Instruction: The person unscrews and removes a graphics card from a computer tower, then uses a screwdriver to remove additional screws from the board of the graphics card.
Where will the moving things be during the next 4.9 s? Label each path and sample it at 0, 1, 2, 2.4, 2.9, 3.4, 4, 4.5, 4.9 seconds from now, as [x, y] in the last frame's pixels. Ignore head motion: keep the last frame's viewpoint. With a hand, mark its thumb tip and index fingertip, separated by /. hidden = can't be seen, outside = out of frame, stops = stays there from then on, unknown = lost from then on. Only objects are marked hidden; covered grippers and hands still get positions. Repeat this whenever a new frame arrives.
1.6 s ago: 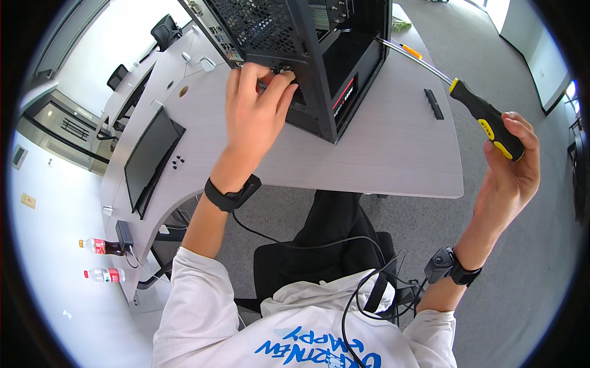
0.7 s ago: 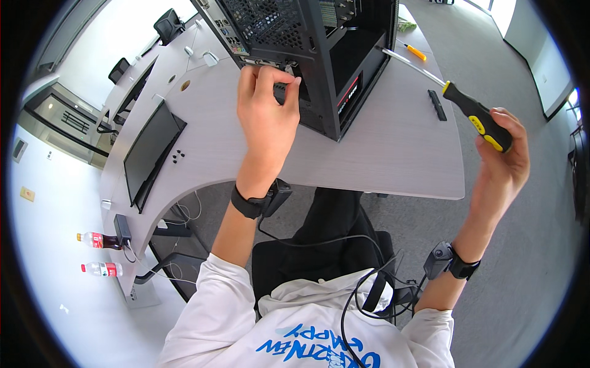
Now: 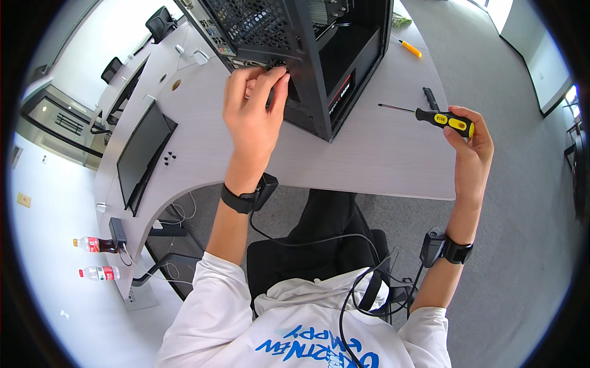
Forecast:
black and yellow screwdriver: [430, 117] [402, 130] [388, 124] [389, 123] [390, 121] [389, 122] [379, 119] stops
graphics card: [325, 35] [325, 35] [325, 35] [325, 35] [325, 35] [325, 35] [325, 35] [261, 72] [340, 41]
small black screw: [280, 67] [287, 145] [234, 135] [241, 128] stops
left hand: [284, 81]/[281, 72] [287, 143]/[286, 138] [237, 136]/[237, 130] [244, 132]/[245, 122] [242, 137]/[245, 131] [241, 134]/[244, 128] [235, 129]/[239, 129] stops
right hand: [445, 129]/[451, 111] [421, 135]/[424, 132] [407, 128]/[409, 135] [407, 130]/[410, 134] [405, 138]/[411, 126] [406, 137]/[414, 118] [345, 39]/[339, 49] [317, 34]/[304, 42] [333, 30]/[322, 37]

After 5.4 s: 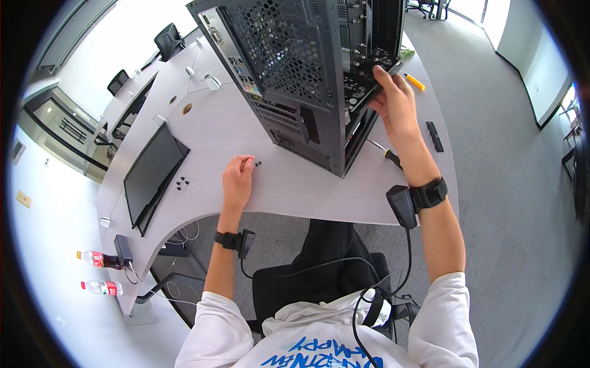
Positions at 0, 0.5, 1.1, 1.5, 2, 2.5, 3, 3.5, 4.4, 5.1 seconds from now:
graphics card: [369, 86] [418, 132] [406, 196] [388, 223] [366, 238] [344, 250] [328, 261] [313, 247] [335, 274] [343, 288]
small silver screw: hidden hidden hidden [375, 228] [355, 251] [339, 271] [328, 281] [323, 268] hidden hidden
left hand: [248, 160]/[250, 159] [246, 162]/[249, 159] [247, 162]/[249, 156] [246, 164]/[248, 157] [242, 163]/[244, 153] [308, 264]/[309, 215] [312, 267]/[310, 240] [298, 267]/[291, 237] [308, 287]/[310, 252] [318, 296]/[318, 291]
right hand: [376, 67]/[373, 74] [456, 134]/[447, 133] [441, 178]/[429, 172] [421, 203]/[412, 184] [400, 226]/[388, 197] [380, 238]/[364, 208] [350, 241]/[342, 218] [355, 250]/[348, 221] [384, 258]/[370, 236] [396, 257]/[383, 252]

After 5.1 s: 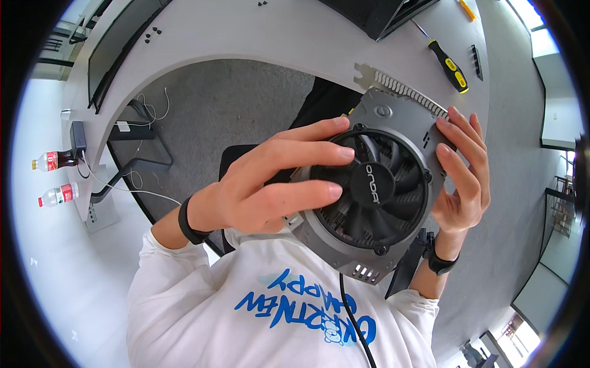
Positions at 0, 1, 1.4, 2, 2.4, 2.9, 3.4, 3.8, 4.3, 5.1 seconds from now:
black and yellow screwdriver: [439, 52] [441, 52] [494, 83] [510, 106] [501, 84] [492, 76] [492, 76] [493, 74] [491, 69] [477, 50]
graphics card: [371, 182] [411, 92] [432, 91] [434, 85] stops
small silver screw: hidden [422, 107] [437, 108] [442, 96] [441, 97] hidden hidden hidden hidden hidden
left hand: [321, 190]/[335, 178] [393, 100]/[382, 84] [411, 97]/[407, 82] [417, 96]/[382, 90] [407, 104]/[372, 84] [415, 107]/[421, 73] stops
right hand: [427, 163]/[434, 145] [456, 80]/[465, 71] [513, 111]/[509, 106] [548, 130]/[537, 113] [542, 89]/[527, 81] [532, 76]/[519, 75] [536, 76]/[520, 75] [537, 77]/[521, 75] [534, 68]/[522, 71] [507, 38]/[508, 22]

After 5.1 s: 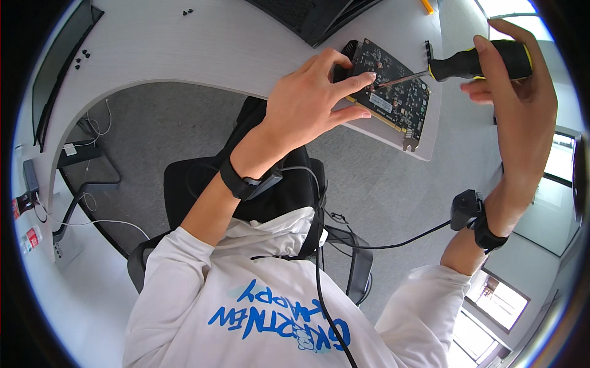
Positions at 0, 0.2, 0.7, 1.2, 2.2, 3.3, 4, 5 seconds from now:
black and yellow screwdriver: [448, 68] [449, 71] [450, 74] [470, 92] [413, 48] [407, 49] stops
small orange screwdriver: [427, 6] [427, 6] [427, 6] [427, 6] [427, 6] [484, 54] [431, 86] [418, 81]
right hand: [485, 51]/[488, 30] [493, 51]/[500, 44] [504, 64]/[484, 29] [518, 63]/[504, 70] [426, 75]/[424, 64] [492, 50]/[489, 50] [453, 73]/[440, 75] [429, 78]/[421, 71]

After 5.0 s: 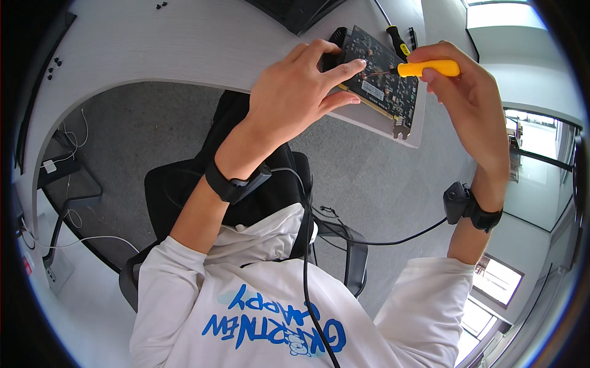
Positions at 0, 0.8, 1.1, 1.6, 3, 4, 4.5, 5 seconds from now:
small orange screwdriver: [415, 69] [416, 74] [414, 76] [414, 72] [414, 66] [418, 74] [418, 74] [434, 69]
right hand: [423, 66]/[414, 58] [417, 49]/[425, 27] [420, 62]/[414, 33] [420, 56]/[424, 55] [410, 69]/[413, 51] [417, 73]/[414, 47] [420, 76]/[416, 42] [436, 76]/[432, 45]

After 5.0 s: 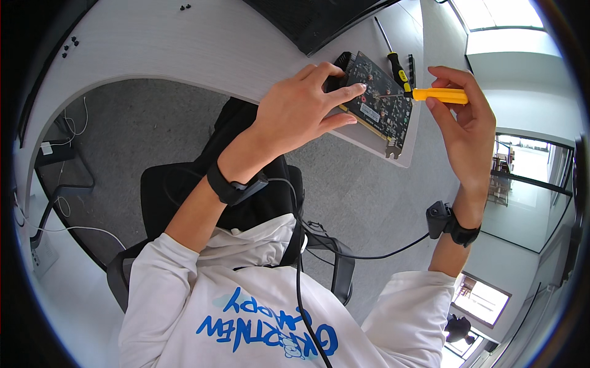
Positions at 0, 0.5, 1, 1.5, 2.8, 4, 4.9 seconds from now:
small orange screwdriver: [427, 95] [425, 95] [423, 98] [422, 100] [425, 103] [412, 97] [409, 102]
small silver screw: hidden hidden hidden hidden [372, 95] [355, 87] [351, 94]
left hand: [349, 118]/[366, 89] [349, 119]/[365, 88] [351, 118]/[365, 88] [350, 117]/[366, 89] [349, 121]/[361, 82] [351, 99]/[347, 87] [347, 99]/[343, 94]
right hand: [430, 101]/[428, 72] [427, 100]/[428, 75] [425, 103]/[427, 80] [425, 103]/[425, 81] [430, 107]/[432, 88] [418, 99]/[418, 84] [416, 104]/[413, 91]

